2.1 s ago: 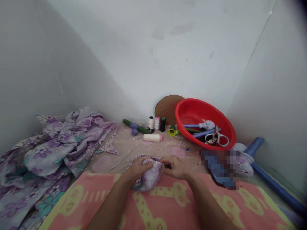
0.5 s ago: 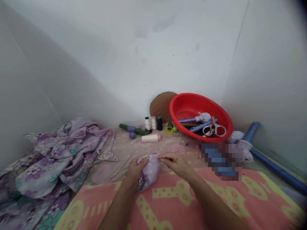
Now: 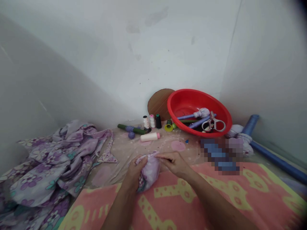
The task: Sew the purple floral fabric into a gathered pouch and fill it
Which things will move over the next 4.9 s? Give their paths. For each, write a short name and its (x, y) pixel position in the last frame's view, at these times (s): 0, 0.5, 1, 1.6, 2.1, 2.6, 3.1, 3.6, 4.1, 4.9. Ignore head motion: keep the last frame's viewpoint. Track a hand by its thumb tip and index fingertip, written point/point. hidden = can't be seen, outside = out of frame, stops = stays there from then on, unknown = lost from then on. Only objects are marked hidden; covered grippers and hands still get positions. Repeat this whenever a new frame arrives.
left hand: (148, 159)/(148, 160) (148, 158)/(150, 157) (148, 159)/(150, 157) (148, 159)/(149, 158) (151, 160)/(151, 160) (155, 166)/(154, 167) (155, 165)/(154, 166) (154, 164)/(153, 165) (156, 165)/(153, 168) (152, 164)/(149, 167)
right hand: (161, 161)/(154, 158) (160, 161)/(154, 159) (160, 161)/(154, 159) (160, 161)/(153, 160) (161, 161)/(154, 162) (161, 166)/(156, 164) (163, 167)/(160, 169) (164, 168)/(159, 168) (162, 168)/(160, 169) (162, 165)/(161, 167)

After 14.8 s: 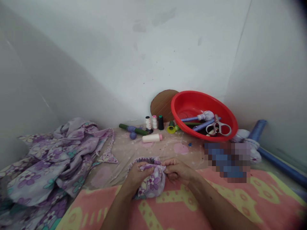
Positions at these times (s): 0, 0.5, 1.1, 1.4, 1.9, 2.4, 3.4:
purple floral fabric pouch: (151, 179) (151, 180) (149, 179) (150, 180) (149, 179) (149, 177) (151, 170)
left hand: (155, 169)/(153, 172) (157, 171)/(154, 173) (156, 169)/(153, 171) (158, 169)/(154, 172) (157, 167)/(154, 168) (158, 167)/(156, 170) (154, 163)/(151, 167)
right hand: (166, 173)/(162, 171) (164, 173)/(163, 172) (160, 170)/(161, 170) (159, 169)/(158, 167) (159, 168)/(155, 162) (158, 165)/(158, 167) (144, 201)/(140, 208)

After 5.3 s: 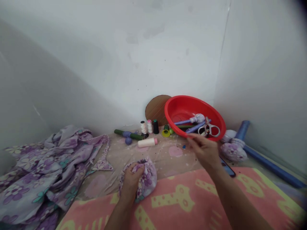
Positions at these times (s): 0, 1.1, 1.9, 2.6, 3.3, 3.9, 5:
green cucumber: (172, 132) hidden (169, 126) (169, 145) (169, 142) (181, 149) outside

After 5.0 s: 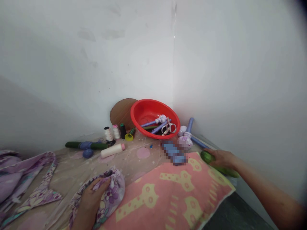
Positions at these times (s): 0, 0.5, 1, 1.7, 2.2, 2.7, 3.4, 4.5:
purple floral fabric pouch: (106, 195) (106, 196) (107, 194) (104, 198) (104, 199) (102, 202) (103, 200) (100, 193)
green cucumber: (219, 164) (197, 160) stops
sewing needle with thread: hidden hidden hidden hidden (118, 178) (120, 198) (123, 205) (148, 148)
left hand: (110, 180)/(109, 179) (110, 180)/(110, 181) (111, 180)/(110, 181) (109, 180)/(108, 182) (111, 183)/(110, 186) (117, 197)/(115, 199) (109, 194)/(111, 195) (102, 177)/(104, 180)
right hand: (211, 161)/(204, 149) (177, 155)/(180, 159) (179, 157)/(182, 161) (116, 185)/(115, 188) (121, 182)/(121, 184) (123, 200)/(122, 201) (126, 206)/(124, 207) (156, 146)/(155, 148)

